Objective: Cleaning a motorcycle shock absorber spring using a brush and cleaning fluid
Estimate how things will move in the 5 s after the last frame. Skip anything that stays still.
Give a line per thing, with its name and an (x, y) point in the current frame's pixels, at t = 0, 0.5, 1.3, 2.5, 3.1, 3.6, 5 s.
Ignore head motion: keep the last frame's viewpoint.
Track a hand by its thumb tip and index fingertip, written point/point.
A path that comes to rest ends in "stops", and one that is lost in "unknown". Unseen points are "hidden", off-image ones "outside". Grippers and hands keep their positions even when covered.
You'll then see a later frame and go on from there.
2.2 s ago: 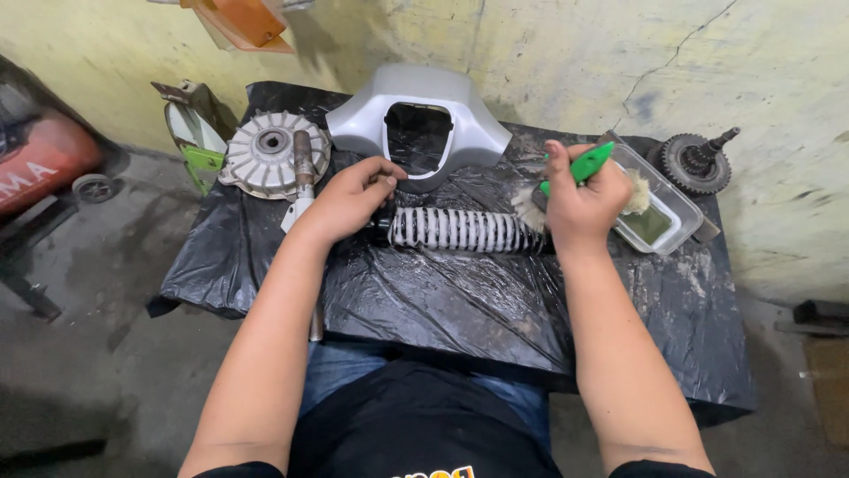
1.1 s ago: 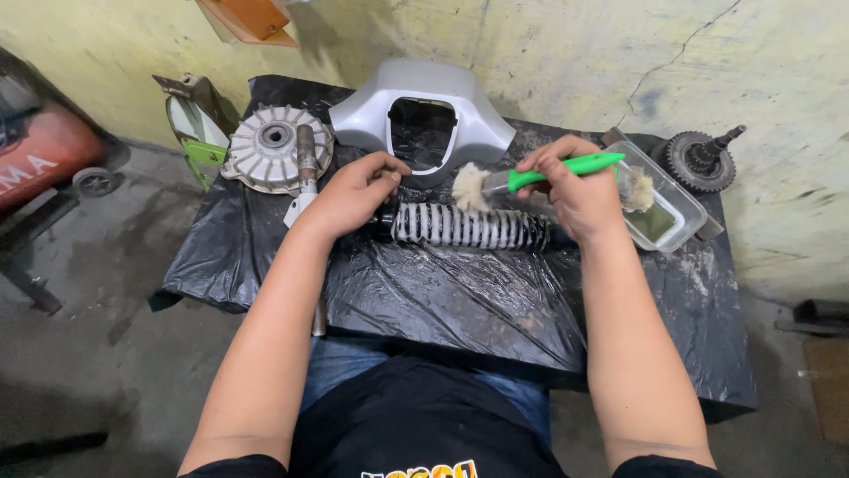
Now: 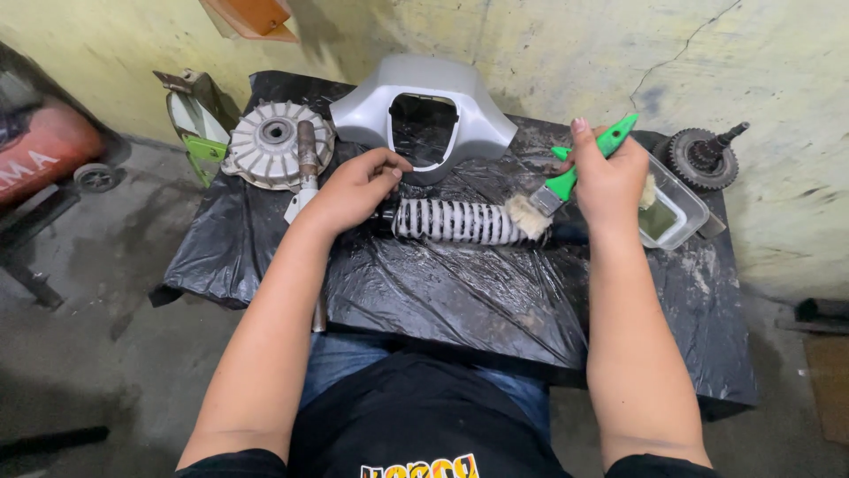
green-handled paintbrush: (568, 181) (553, 169) (567, 182) (571, 203) (567, 182) (559, 181) (573, 180)
right hand: (579, 124)/(572, 158) (550, 132)/(551, 159) (586, 126)/(565, 185) (583, 120)/(573, 190) (593, 134)/(561, 190) (578, 139)/(551, 191) (606, 127)/(569, 184)

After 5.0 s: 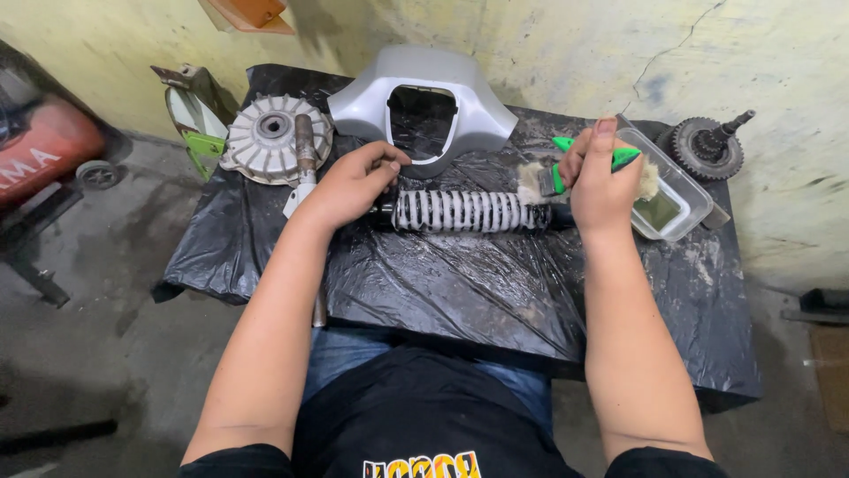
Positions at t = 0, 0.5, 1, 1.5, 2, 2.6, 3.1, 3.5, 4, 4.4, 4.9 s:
green-handled paintbrush: (573, 171) (581, 169) (581, 171) (575, 142) (587, 174) (577, 166) (579, 173) (578, 170) (463, 198) (501, 201) (481, 207)
right hand: (607, 116)/(569, 175) (617, 115)/(580, 174) (632, 109)/(583, 170) (599, 111)/(583, 128) (610, 112)/(576, 148) (596, 114)/(568, 153) (598, 111)/(565, 152) (577, 119)/(569, 149) (474, 189)/(472, 196) (495, 184)/(496, 194) (476, 201)/(480, 202)

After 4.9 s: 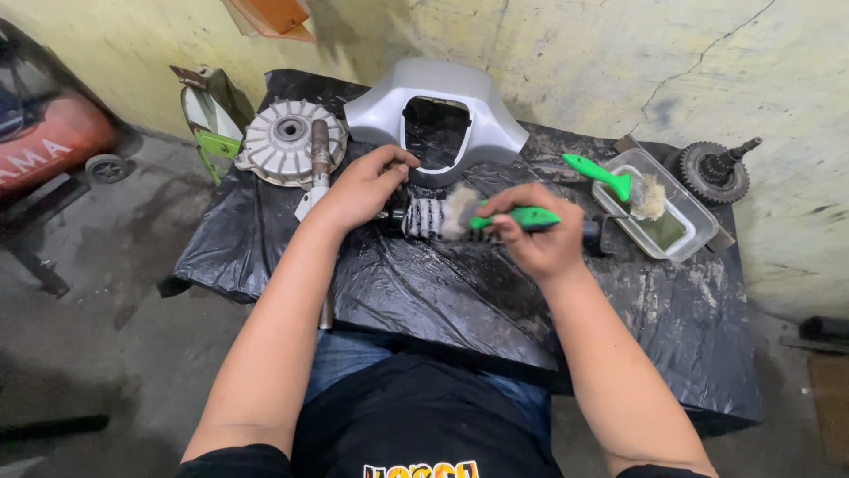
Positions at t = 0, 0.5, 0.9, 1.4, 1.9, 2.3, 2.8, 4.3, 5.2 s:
green-handled paintbrush: (496, 218) (569, 200) (574, 194) (554, 202) (571, 200) (588, 191) (573, 193) (579, 186) (541, 214)
right hand: (492, 212)/(495, 213) (575, 155)/(568, 176) (598, 150)/(575, 173) (566, 167)/(554, 187) (570, 156)/(583, 192) (601, 141)/(597, 162) (607, 151)/(580, 166) (591, 144)/(595, 163) (542, 176)/(540, 198)

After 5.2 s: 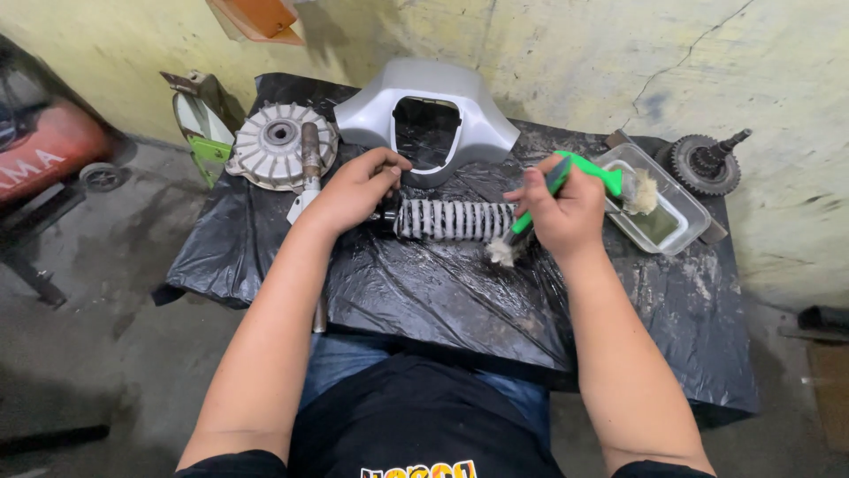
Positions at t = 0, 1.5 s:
green-handled paintbrush: (531, 211) (586, 183)
right hand: (531, 174)/(529, 195) (598, 137)/(600, 161)

